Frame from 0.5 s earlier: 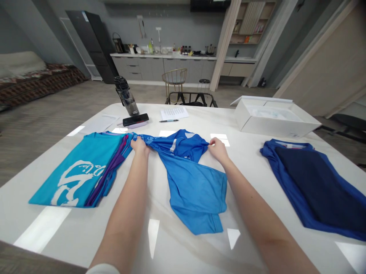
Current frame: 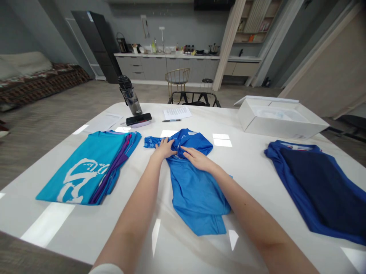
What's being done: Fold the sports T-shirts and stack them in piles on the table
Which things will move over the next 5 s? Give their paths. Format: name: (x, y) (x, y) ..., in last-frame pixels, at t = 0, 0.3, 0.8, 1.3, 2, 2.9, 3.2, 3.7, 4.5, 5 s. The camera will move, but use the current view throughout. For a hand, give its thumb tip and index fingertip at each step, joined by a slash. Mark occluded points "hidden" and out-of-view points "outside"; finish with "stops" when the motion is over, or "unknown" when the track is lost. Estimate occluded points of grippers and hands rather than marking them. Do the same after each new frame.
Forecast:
blue Yantai marathon T-shirt: (193, 179) (195, 178) (202, 173) (205, 172) (205, 170) (204, 171) (204, 173) stops
left hand: (177, 152)/(174, 140) (187, 156)/(183, 141) (181, 152)/(170, 139) (180, 145)/(180, 140) (181, 135)/(176, 130) (189, 141)/(184, 133) (189, 150)/(185, 140) (177, 143)/(176, 136) (168, 127)/(167, 127) (183, 135)/(182, 134)
right hand: (183, 154)/(178, 147) (185, 153)/(184, 154) (241, 139)/(240, 146) (223, 143)/(221, 141) (219, 132)/(221, 131) (205, 140)/(209, 134) (205, 151)/(208, 143) (218, 141)/(219, 139) (214, 135)/(212, 128) (208, 133)/(207, 131)

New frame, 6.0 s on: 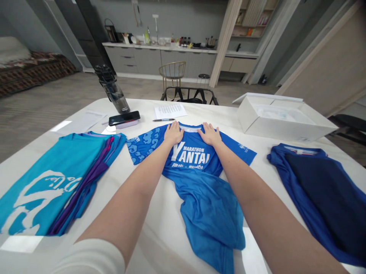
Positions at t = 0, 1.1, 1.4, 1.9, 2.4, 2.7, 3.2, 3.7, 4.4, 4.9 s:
blue Yantai marathon T-shirt: (201, 181) (204, 167) (204, 166) (202, 164) (205, 173) (203, 190) (190, 210) (192, 219) (196, 226) (197, 228)
left hand: (183, 128)/(178, 122) (178, 133)/(171, 127) (178, 135)/(177, 129) (196, 167)/(200, 163) (207, 187)/(215, 174) (204, 215)/(215, 208) (152, 256)/(171, 251) outside/(170, 260) outside/(139, 270) outside
right hand: (199, 128)/(203, 122) (210, 137)/(215, 131) (212, 135)/(216, 128) (206, 167)/(206, 159) (223, 189)/(224, 184) (210, 229)/(207, 222) (205, 268)/(198, 253) outside/(218, 262) outside outside

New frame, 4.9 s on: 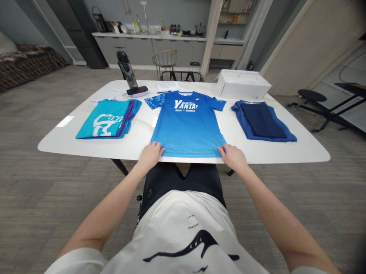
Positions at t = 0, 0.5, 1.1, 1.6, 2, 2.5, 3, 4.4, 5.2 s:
left hand: (164, 150)/(160, 150) (177, 138)/(175, 130) (177, 129)/(175, 122) (182, 121)/(179, 113) (178, 108)/(176, 104) (173, 103)/(168, 100) (169, 100)/(162, 98) unknown
right hand: (218, 149)/(222, 151) (200, 140)/(200, 133) (205, 129)/(208, 123) (199, 119)/(202, 114) (194, 107)/(199, 105) (200, 102)/(204, 100) (203, 100)/(208, 99) (193, 108)/(195, 105) (203, 102)/(205, 101)

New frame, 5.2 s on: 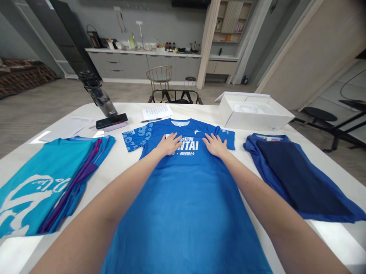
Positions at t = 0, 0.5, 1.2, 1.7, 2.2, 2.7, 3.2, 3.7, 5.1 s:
blue Yantai marathon T-shirt: (184, 179) (188, 174) (189, 172) (180, 177) (178, 175) (176, 175) (176, 182) (174, 183) (168, 194)
left hand: (181, 142)/(181, 136) (196, 123)/(197, 121) (200, 119)/(200, 120) (181, 123)/(186, 130) (172, 124)/(175, 123) (167, 129)/(162, 122) (180, 151)/(186, 149) (204, 187)/(208, 184) (191, 262)/(193, 240)
right hand: (203, 139)/(206, 134) (228, 131)/(227, 131) (218, 127)/(220, 129) (193, 123)/(189, 120) (196, 120)/(196, 121) (189, 124)/(189, 121) (189, 160)/(189, 157) (229, 217)/(228, 207) (192, 244)/(192, 241)

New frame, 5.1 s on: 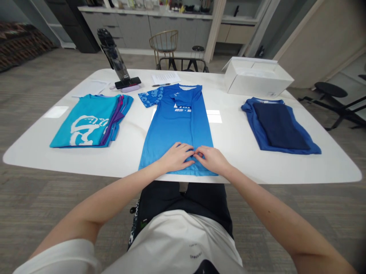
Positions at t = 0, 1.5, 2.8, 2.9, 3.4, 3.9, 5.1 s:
left hand: (194, 162)/(195, 155) (147, 90)/(146, 93) (188, 94)/(189, 96) (188, 98)/(188, 101) (192, 94)/(193, 98) (185, 110)/(185, 106) (160, 144)/(159, 141)
right hand: (195, 156)/(195, 156) (157, 89)/(156, 89) (192, 88)/(190, 88) (192, 91)/(191, 91) (194, 90)/(192, 88) (189, 98)/(189, 97) (168, 137)/(165, 136)

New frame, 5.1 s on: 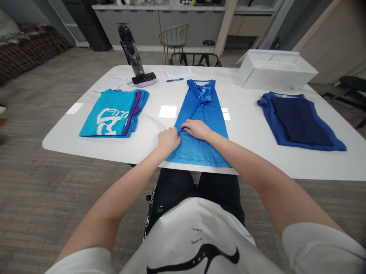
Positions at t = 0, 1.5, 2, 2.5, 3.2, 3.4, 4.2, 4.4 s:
blue Yantai marathon T-shirt: (200, 120) (206, 120) (207, 120) (208, 119) (205, 110) (207, 106) (203, 99) (203, 100)
left hand: (176, 136)/(175, 134) (201, 159)/(204, 156) (182, 158)/(193, 159) (193, 149)/(196, 151) (197, 109)/(193, 110) (197, 95)/(196, 97) (191, 77)/(190, 71) (191, 79)/(191, 71)
right hand: (184, 130)/(181, 129) (209, 157)/(205, 154) (238, 159)/(227, 159) (235, 150)/(230, 152) (217, 112)/(220, 115) (222, 100)/(222, 103) (215, 76)/(215, 79) (214, 79)/(216, 77)

